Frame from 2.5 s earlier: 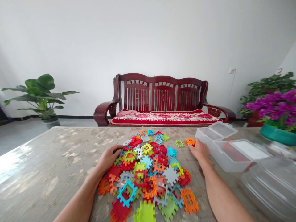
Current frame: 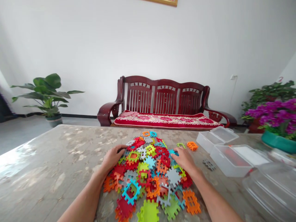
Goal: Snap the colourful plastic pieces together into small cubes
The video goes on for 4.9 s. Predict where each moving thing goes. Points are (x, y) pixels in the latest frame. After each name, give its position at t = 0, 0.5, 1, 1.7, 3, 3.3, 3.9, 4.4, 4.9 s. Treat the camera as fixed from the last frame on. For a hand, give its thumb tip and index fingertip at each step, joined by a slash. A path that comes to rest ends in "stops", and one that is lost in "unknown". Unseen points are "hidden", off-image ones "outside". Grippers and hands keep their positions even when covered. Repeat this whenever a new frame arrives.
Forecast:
solid blue square piece: (173, 153) (173, 153) (173, 153) (173, 153) (180, 152) (184, 149) (186, 153) stops
solid blue square piece: hidden hidden hidden hidden (183, 156) (186, 154) (188, 155) (191, 168) (191, 168)
right hand: (173, 154)/(173, 152) (182, 150)/(178, 147) (181, 150)/(176, 146) (172, 155)/(172, 152) (183, 150)/(182, 148) (188, 147)/(186, 146) (191, 147)/(188, 147) (187, 151)/(186, 152) (185, 153)/(186, 150)

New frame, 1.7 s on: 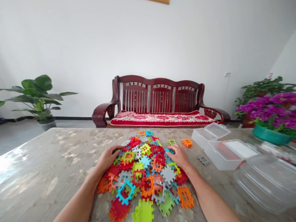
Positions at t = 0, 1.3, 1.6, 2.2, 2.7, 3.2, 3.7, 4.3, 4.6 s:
solid blue square piece: (169, 151) (176, 150) (179, 146) (181, 150) (180, 152) (181, 151) (179, 149) (176, 152) (178, 151)
solid blue square piece: hidden (178, 153) (181, 151) (183, 151) (185, 165) stops
right hand: (168, 153)/(167, 149) (178, 147)/(177, 145) (182, 144)/(181, 143) (186, 144)/(183, 144) (181, 148)/(181, 149) (180, 150)/(181, 147) (183, 150)/(182, 148) (178, 156)/(174, 149) (183, 155)/(177, 147)

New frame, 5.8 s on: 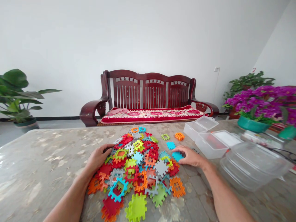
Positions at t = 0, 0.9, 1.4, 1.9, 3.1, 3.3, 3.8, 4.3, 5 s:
solid blue square piece: (178, 156) (178, 149) (168, 144) stops
grey window piece: (195, 150) (195, 150) (195, 150) (191, 150) hidden hidden hidden (184, 145) (184, 145)
right hand: (181, 162)/(172, 152) (180, 150)/(177, 143) (177, 141)/(175, 138) (193, 152)/(190, 147) (172, 149)/(173, 141) (173, 147)/(174, 140) (171, 147)/(172, 141) (162, 141)/(162, 137) (159, 141)/(160, 133)

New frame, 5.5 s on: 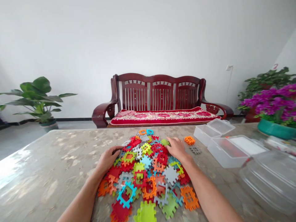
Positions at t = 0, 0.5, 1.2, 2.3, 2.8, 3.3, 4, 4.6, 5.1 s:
solid lime green piece: (165, 142) (165, 143) (174, 140) stops
red frame piece: hidden hidden (160, 148) (162, 145) (165, 140) (169, 137) (166, 143) stops
blue window piece: hidden hidden (159, 150) (159, 150) (159, 150) (159, 150) (159, 150) (162, 150) (170, 140)
right hand: (167, 146)/(166, 139) (168, 147)/(166, 139) (176, 142)/(180, 134) (161, 148)/(162, 143) (166, 140)/(167, 141) (169, 137)/(170, 136) (169, 145)/(163, 141) (169, 155)/(160, 146) (171, 146)/(169, 135)

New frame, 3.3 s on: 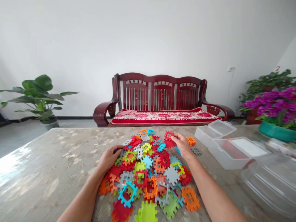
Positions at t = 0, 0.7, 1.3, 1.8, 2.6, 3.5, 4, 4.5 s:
red frame piece: (170, 137) (167, 143) stops
blue window piece: (161, 147) (161, 147) (165, 149) (173, 140) hidden (182, 148) stops
right hand: (171, 137)/(171, 136) (170, 146)/(164, 141) (170, 155)/(161, 146) (173, 146)/(170, 136) unknown

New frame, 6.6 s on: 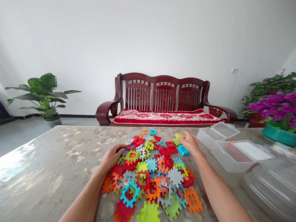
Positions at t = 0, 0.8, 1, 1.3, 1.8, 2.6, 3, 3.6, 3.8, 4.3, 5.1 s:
blue frame piece: (153, 132) (153, 132) (153, 132) (153, 132) (157, 134) (163, 138) (161, 138) (157, 138) (158, 137) (165, 133) (184, 148)
right hand: (178, 139)/(183, 132) (174, 143)/(170, 138) (173, 145)/(167, 143) (169, 139)/(164, 136) (142, 132)/(140, 130) (157, 127)/(156, 131) unknown

